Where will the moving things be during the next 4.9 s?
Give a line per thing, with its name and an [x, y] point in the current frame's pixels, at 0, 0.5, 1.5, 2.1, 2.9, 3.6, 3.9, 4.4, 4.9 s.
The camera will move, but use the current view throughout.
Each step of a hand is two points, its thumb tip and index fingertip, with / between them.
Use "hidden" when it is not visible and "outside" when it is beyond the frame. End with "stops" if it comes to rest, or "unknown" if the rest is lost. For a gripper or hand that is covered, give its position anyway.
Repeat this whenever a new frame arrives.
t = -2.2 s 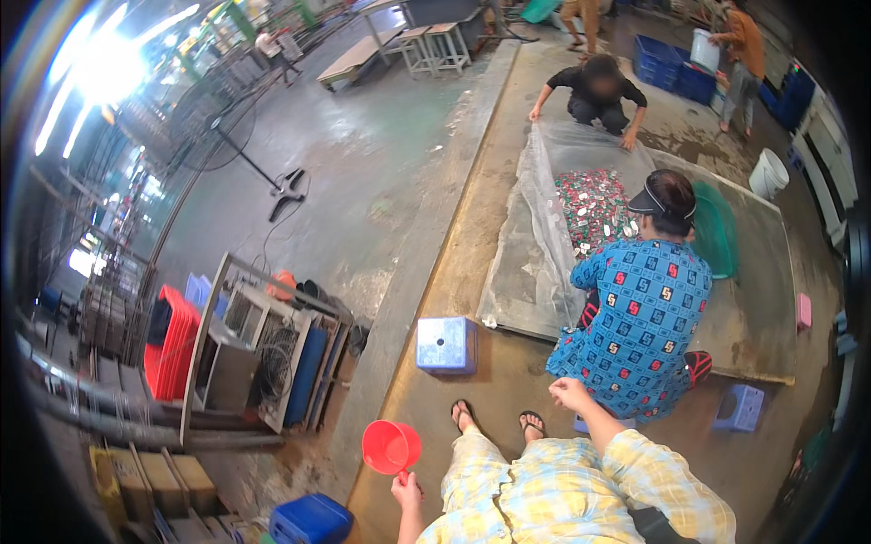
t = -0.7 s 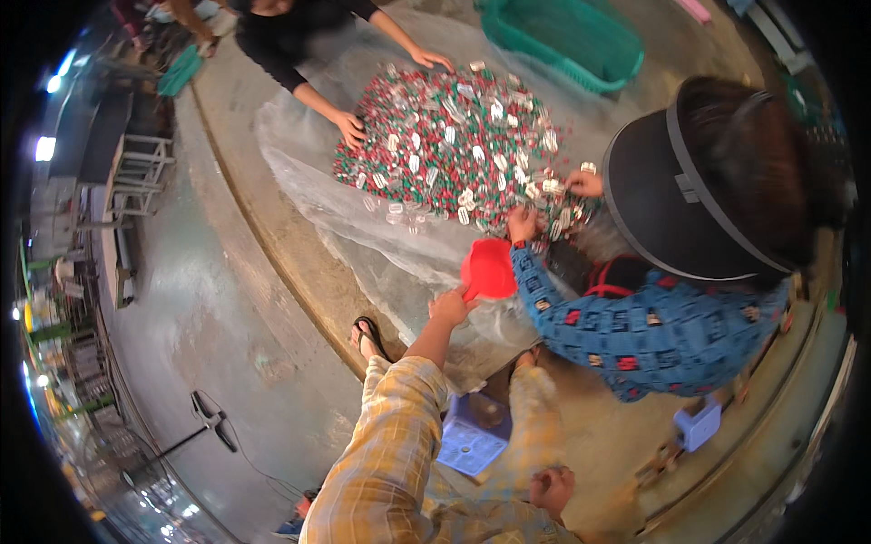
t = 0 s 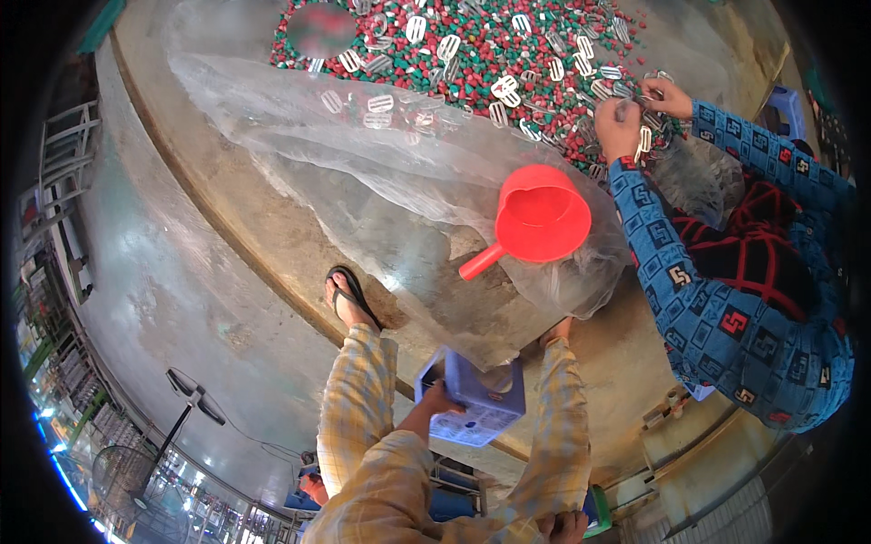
red plastic scoop with handle: [542, 216] [542, 216] [540, 228] [603, 250] [604, 273] [562, 247] [574, 260] [546, 240] [552, 244]
large white mesh net: [429, 116] [429, 116] [447, 46] [452, 53] [449, 42] [487, 52] [478, 55] stops
small bunch of silver metal buckles: hidden hidden hidden hidden hidden hidden hidden [478, 158] [550, 252]
left hand: [462, 415]/[441, 382] [382, 484]/[372, 465] [445, 246]/[449, 225] [440, 260]/[437, 252] [492, 187]/[520, 179] [522, 185]/[526, 181] [535, 188]/[558, 175] [482, 150]/[490, 153] [557, 160]/[561, 145]
right hand: [546, 515]/[560, 508] [517, 541]/[528, 524] [545, 257]/[564, 245] [601, 282]/[598, 282] [599, 301]/[599, 299] [567, 279]/[588, 265] [595, 272]/[632, 262] [568, 256]/[574, 238] [588, 183]/[605, 164]

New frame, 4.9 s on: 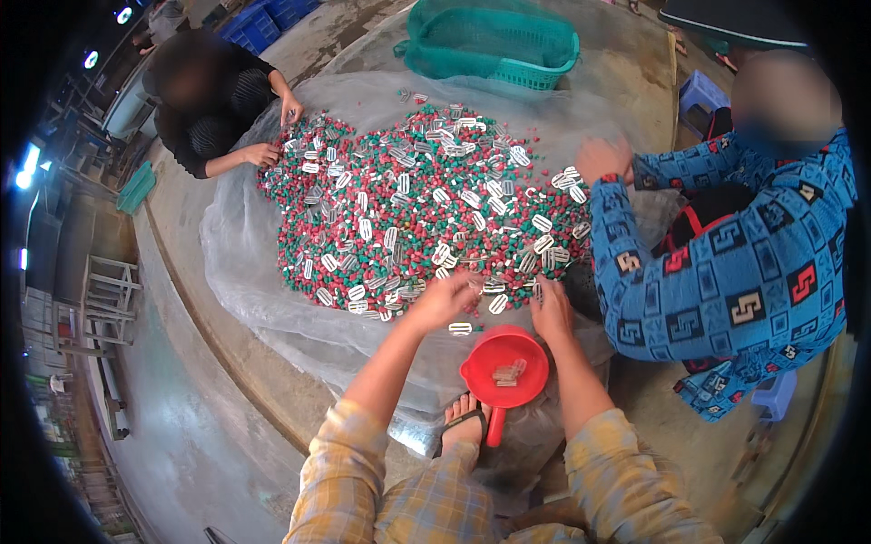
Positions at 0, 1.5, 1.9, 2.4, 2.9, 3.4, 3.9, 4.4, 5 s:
small bunch of silver metal buckles: hidden [526, 286] [529, 342] hidden hidden hidden hidden hidden hidden
small bunch of silver metal buckles: hidden hidden hidden [527, 288] [537, 297] [540, 304] [504, 340] [499, 344] [490, 350]
small bunch of silver metal buckles: hidden hidden hidden hidden hidden [448, 298] [446, 314] [472, 345] hidden
left hand: [479, 293]/[483, 280] [485, 357]/[490, 345] [467, 336]/[462, 317] [461, 346]/[459, 329] [460, 296]/[464, 283] [456, 309]/[440, 305] [452, 336]/[435, 329] [471, 352]/[458, 350] [477, 337]/[468, 310]
right hand: [532, 301]/[539, 277] [526, 286]/[529, 300] [528, 338]/[532, 346] [533, 306]/[531, 277] [528, 306]/[540, 293] [529, 294]/[534, 293] [500, 335]/[500, 332] [484, 338]/[487, 343] [520, 354]/[518, 338]

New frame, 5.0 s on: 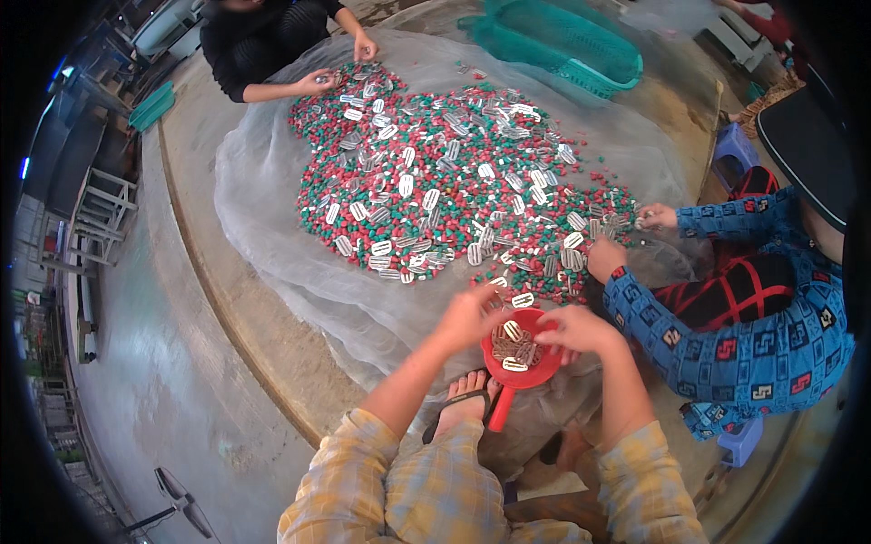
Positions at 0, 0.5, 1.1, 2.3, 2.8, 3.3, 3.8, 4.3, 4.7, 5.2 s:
red plastic scoop with handle: [523, 350] [539, 359] [555, 369] [546, 371] stops
small bunch of silver metal buckles: hidden hidden hidden [431, 311] [419, 307] [481, 311] [510, 344] hidden hidden hidden
left hand: [505, 316]/[501, 288] [452, 313]/[459, 269] [451, 373]/[458, 366] [435, 312]/[432, 302] [436, 315]/[419, 303] [470, 292]/[482, 295] [506, 324]/[521, 329] [494, 274]/[506, 260] [470, 319]/[468, 306] [470, 304]/[462, 295]
right hand: [543, 341]/[542, 326] [575, 345]/[570, 333] [596, 363]/[594, 365] [520, 313]/[519, 307] [506, 330]/[512, 309] [517, 298]/[517, 297] [551, 363]/[540, 352] [532, 319]/[528, 301] [520, 326]/[522, 305] [518, 296]/[515, 291]

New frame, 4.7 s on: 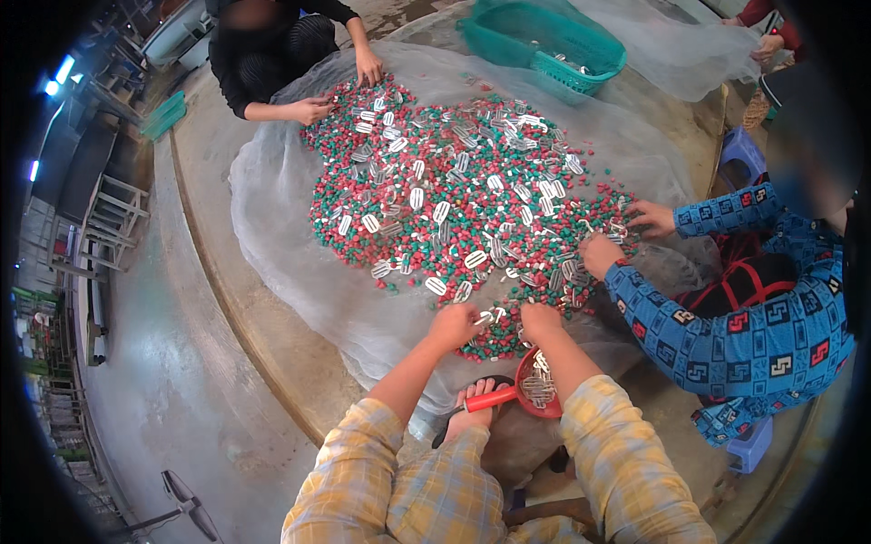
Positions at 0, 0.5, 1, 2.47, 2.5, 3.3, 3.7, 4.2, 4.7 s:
left hand: [476, 330]/[474, 317] [476, 315]/[468, 306] [460, 323]/[450, 316] [492, 323]/[494, 309] [490, 326]/[492, 311] [470, 322]/[468, 319] [465, 318]/[463, 309] [437, 315]/[430, 310] [479, 333]/[482, 316]
right hand: [526, 336]/[527, 315] [523, 306]/[520, 301] [500, 312]/[504, 312] [532, 329]/[534, 319] [531, 331]/[533, 320] [547, 297]/[549, 281] [548, 293]/[549, 285] [531, 325]/[529, 312] [538, 328]/[540, 316]

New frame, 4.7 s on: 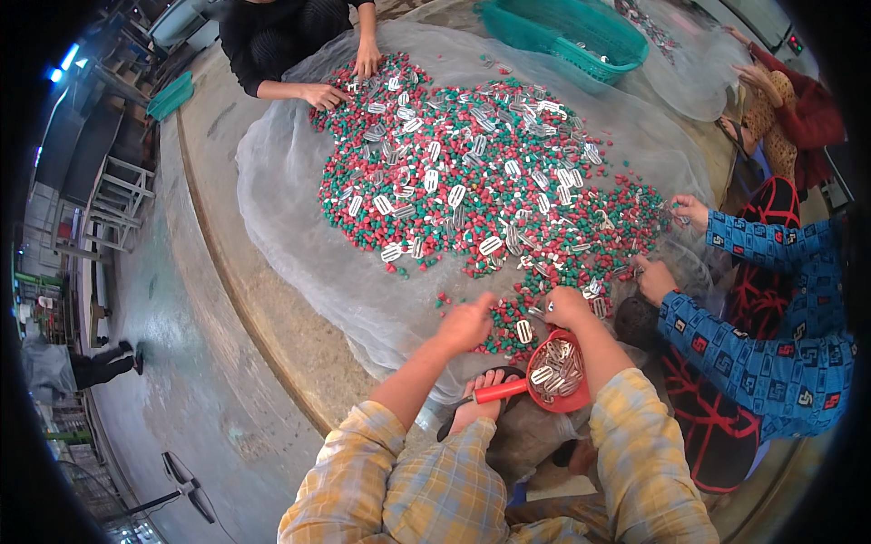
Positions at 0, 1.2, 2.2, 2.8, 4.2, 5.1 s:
left hand: [490, 322]/[494, 305] [494, 257]/[503, 238] [484, 313]/[475, 302] [479, 306]/[472, 303] [487, 301]/[482, 301] [563, 269]/[559, 252]
right hand: [549, 319]/[552, 308] [591, 311]/[594, 298] [563, 354]/[564, 333] [551, 349]/[552, 324] [576, 318]/[582, 307] [576, 308]/[590, 284]

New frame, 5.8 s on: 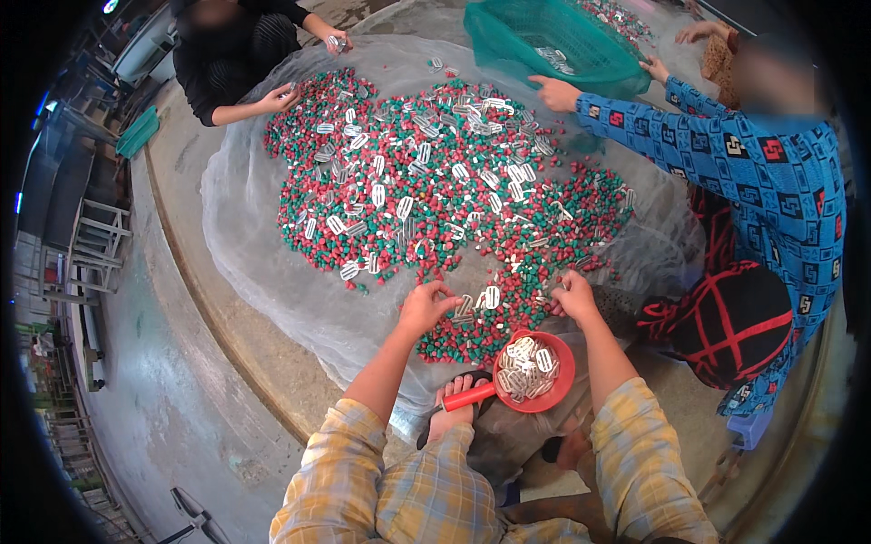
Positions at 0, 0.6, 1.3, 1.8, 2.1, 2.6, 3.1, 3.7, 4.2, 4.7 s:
small bunch of silver metal buckles: hidden hidden [564, 308] [552, 300] [539, 356] hidden hidden hidden hidden hidden
left hand: [460, 302]/[447, 294] [451, 300]/[445, 286] [472, 315]/[466, 314] [457, 296]/[456, 291] [471, 339]/[469, 317] [461, 338]/[459, 322] [480, 304]/[479, 293] [478, 304]/[473, 295] [398, 229]/[405, 213] [447, 276]/[448, 269]
right hand: [553, 292]/[560, 287] [548, 308]/[551, 293] [555, 297]/[558, 290] [550, 301]/[547, 286] [541, 375]/[534, 360] [509, 307]/[500, 292] [510, 294]/[517, 287] [485, 310]/[486, 296] [546, 290]/[540, 288] [541, 302]/[541, 289]

